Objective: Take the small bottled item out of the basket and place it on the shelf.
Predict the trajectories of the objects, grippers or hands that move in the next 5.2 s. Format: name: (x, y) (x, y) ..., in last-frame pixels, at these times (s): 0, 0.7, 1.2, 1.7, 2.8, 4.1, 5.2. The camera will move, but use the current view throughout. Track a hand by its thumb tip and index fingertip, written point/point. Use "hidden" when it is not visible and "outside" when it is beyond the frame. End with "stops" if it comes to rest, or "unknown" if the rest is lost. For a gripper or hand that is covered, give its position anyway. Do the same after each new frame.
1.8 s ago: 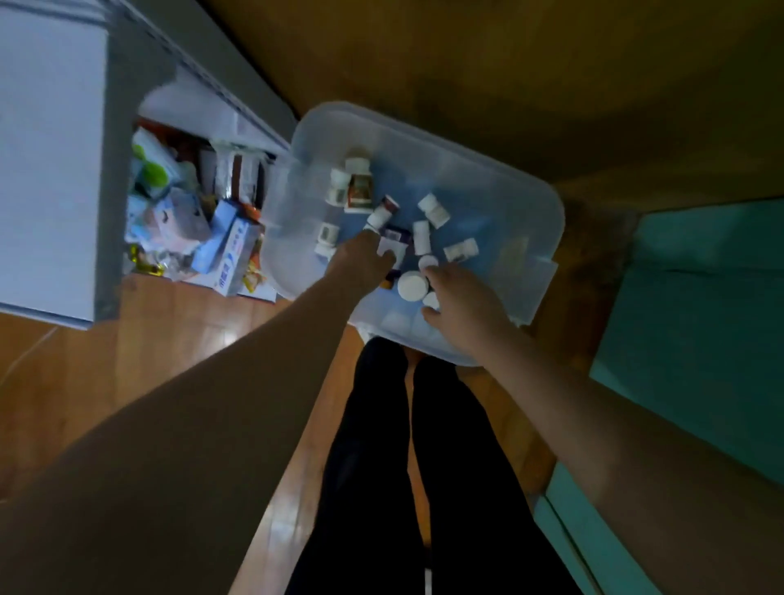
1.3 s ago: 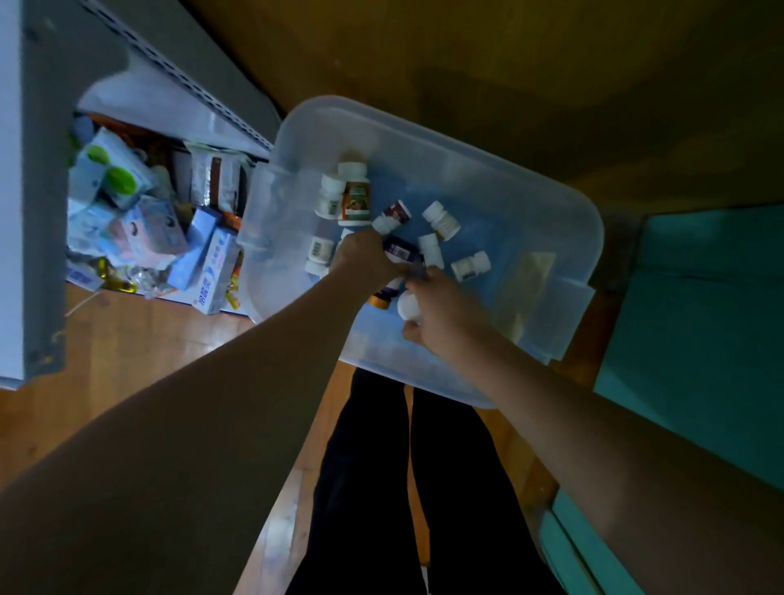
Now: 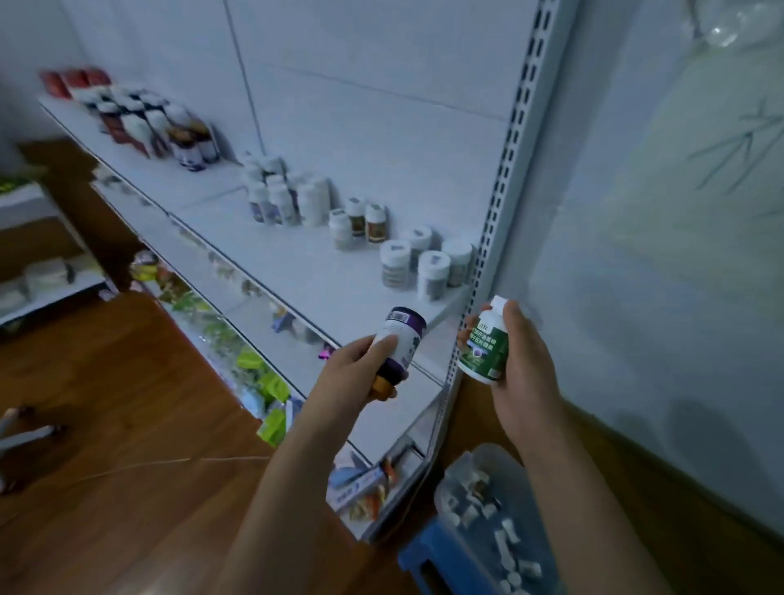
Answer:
dark bottle with orange cap and purple label: (397, 347) (149, 267) (145, 195) (145, 176) (140, 134) hidden hidden
white bottle with green label: (486, 342) (243, 241) (213, 196) (206, 174) (243, 182) stops
left hand: (391, 339)/(402, 349) (161, 277)/(162, 273) (147, 196)/(142, 194) (150, 178)/(143, 175) (154, 141)/(154, 132) (205, 288)/(228, 276) (459, 528)/(485, 518)
right hand: (500, 303)/(479, 312) (250, 211)/(240, 218) (205, 176)/(221, 178) (194, 178)/(212, 166) (183, 180)/(214, 181) (204, 231)/(253, 237) (579, 583)/outside

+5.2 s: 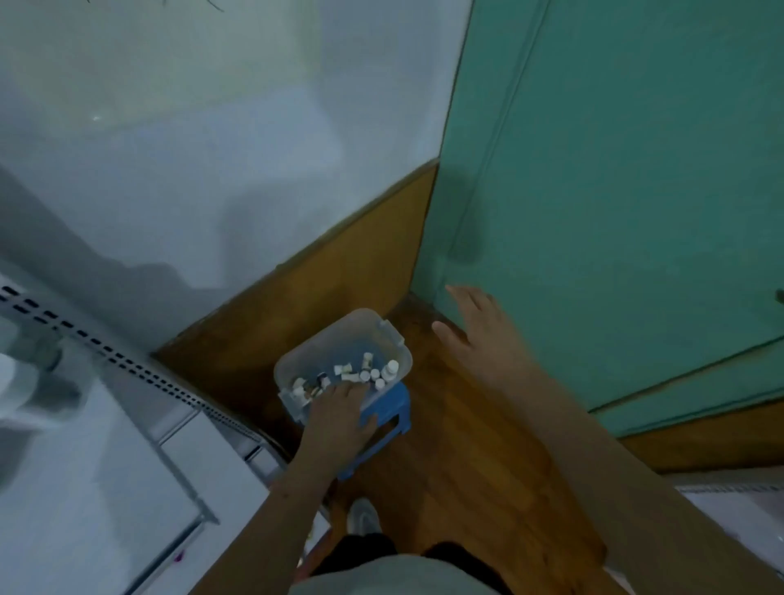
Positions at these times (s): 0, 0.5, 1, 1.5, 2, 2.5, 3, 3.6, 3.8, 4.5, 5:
white bottle with orange and green label: hidden (309, 391) (309, 391) (309, 391) (320, 389) (319, 357) (252, 277) outside hidden outside outside
white bottle with orange and green label: hidden (388, 371) (388, 371) (375, 373) (361, 375) (347, 317) (304, 212) outside hidden outside outside
left hand: (377, 410)/(367, 384) (331, 399)/(316, 407) (332, 400)/(317, 397) (319, 393)/(298, 370) (334, 392)/(303, 377) (330, 357)/(302, 353) (262, 272)/(218, 250) unknown
right hand: (437, 319)/(451, 283) (384, 331)/(378, 319) (384, 367)/(381, 362) (379, 383)/(379, 379) (360, 378)/(360, 373) (346, 319)/(342, 312) (304, 203)/(295, 204) outside unknown

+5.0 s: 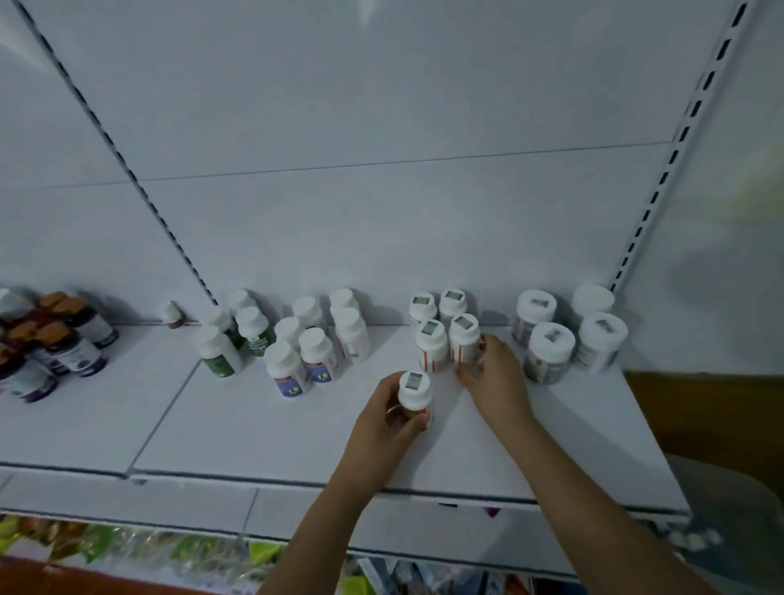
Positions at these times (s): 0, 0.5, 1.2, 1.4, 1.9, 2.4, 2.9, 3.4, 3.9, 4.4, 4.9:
white bottle with orange and green label: (415, 396) (428, 385) (451, 372) stops
small white bottle with dark red label: (641, 503) (641, 503) (641, 503) (641, 503) (641, 503) (641, 503) (641, 503) (641, 503) (640, 504) (666, 507) (671, 529)
small white bottle with pale label: (704, 537) (704, 537) (704, 537) (704, 537) (704, 537) (704, 537) (704, 537) (704, 537) (688, 525) (717, 501) (710, 524)
left hand: (424, 419)/(417, 379) (380, 432)/(379, 398) (478, 513)/(492, 470) outside/(693, 565) outside outside/(782, 505) (691, 518)/(664, 502) (654, 507)/(636, 490) (645, 502)/(635, 500) (679, 501)/(666, 505) (686, 523)/(678, 527)
right hand: (460, 368)/(471, 353) (414, 405)/(441, 400) (582, 471)/(612, 438) outside outside outside outside (702, 532)/(713, 538) (685, 529)/(685, 522) (715, 503)/(707, 490) (708, 527)/(702, 515)

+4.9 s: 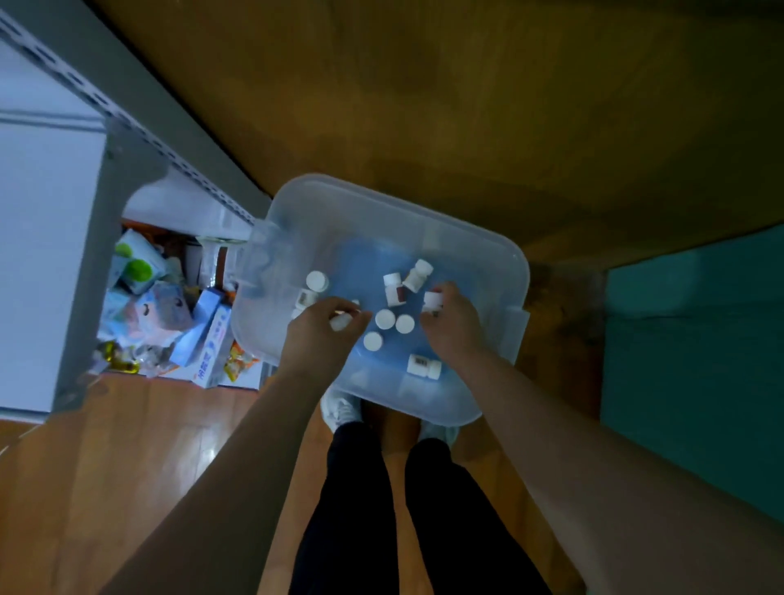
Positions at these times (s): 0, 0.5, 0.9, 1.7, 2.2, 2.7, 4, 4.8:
small white bottle with dark red label: (343, 318) (154, 386) hidden hidden hidden hidden hidden hidden
small white bottle with pale label: (432, 304) (295, 291) hidden hidden hidden hidden hidden hidden
left hand: (367, 310)/(359, 314) (239, 332)/(214, 365) unknown
right hand: (424, 309)/(431, 292) (282, 302)/(280, 257) unknown

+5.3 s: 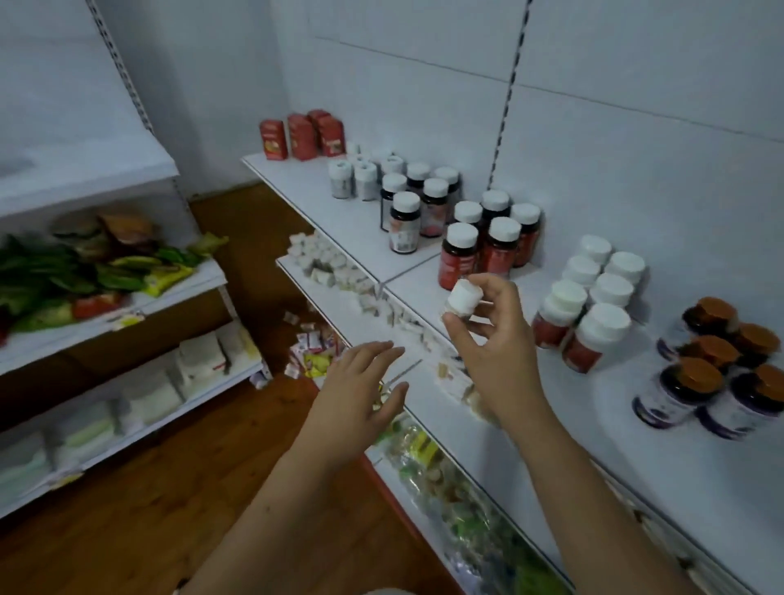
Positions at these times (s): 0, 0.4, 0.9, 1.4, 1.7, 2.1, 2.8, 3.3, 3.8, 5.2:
small white bottle with pale label: (462, 302) (365, 249) (307, 154) (335, 129) (347, 141) (342, 134) (303, 108) hidden hidden hidden
left hand: (406, 380)/(404, 344) (307, 307)/(312, 287) (271, 195)/(277, 192) (315, 173)/(319, 168) (327, 172)/(337, 166) (327, 174)/(337, 171) (319, 186)/(347, 186) (268, 471)/(324, 496) outside unknown
right hand: (445, 317)/(465, 285) (360, 261)/(373, 234) (300, 157)/(313, 148) (340, 135)/(350, 136) (352, 157)/(356, 156) (352, 149)/(362, 150) (361, 141)/(391, 134) (326, 586)/outside unknown

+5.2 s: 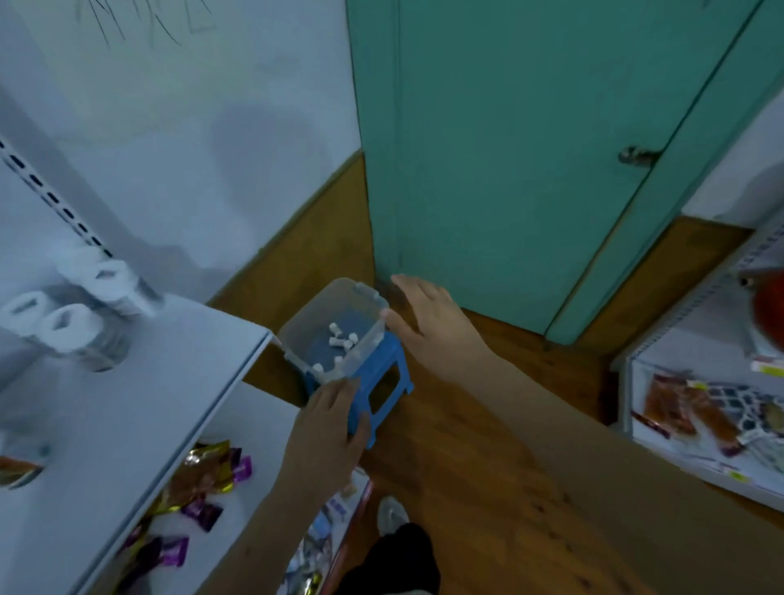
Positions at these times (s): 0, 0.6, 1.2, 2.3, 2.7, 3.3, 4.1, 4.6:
small white bottle with dark red label: hidden hidden (331, 297) (337, 352) (317, 323) (233, 235) hidden hidden
small white bottle with dark red label: hidden (336, 336) (336, 336) (332, 333) (327, 287) (256, 166) hidden hidden
left hand: (367, 409)/(357, 378) (350, 306)/(339, 295) (344, 311)/(335, 328) (340, 350)/(333, 348) (325, 315)/(315, 319) (251, 219)/(232, 219) unknown
right hand: (385, 308)/(396, 275) (356, 220)/(357, 207) (347, 269)/(341, 264) (338, 337)/(336, 334) (331, 296)/(330, 292) (265, 191)/(246, 165) unknown

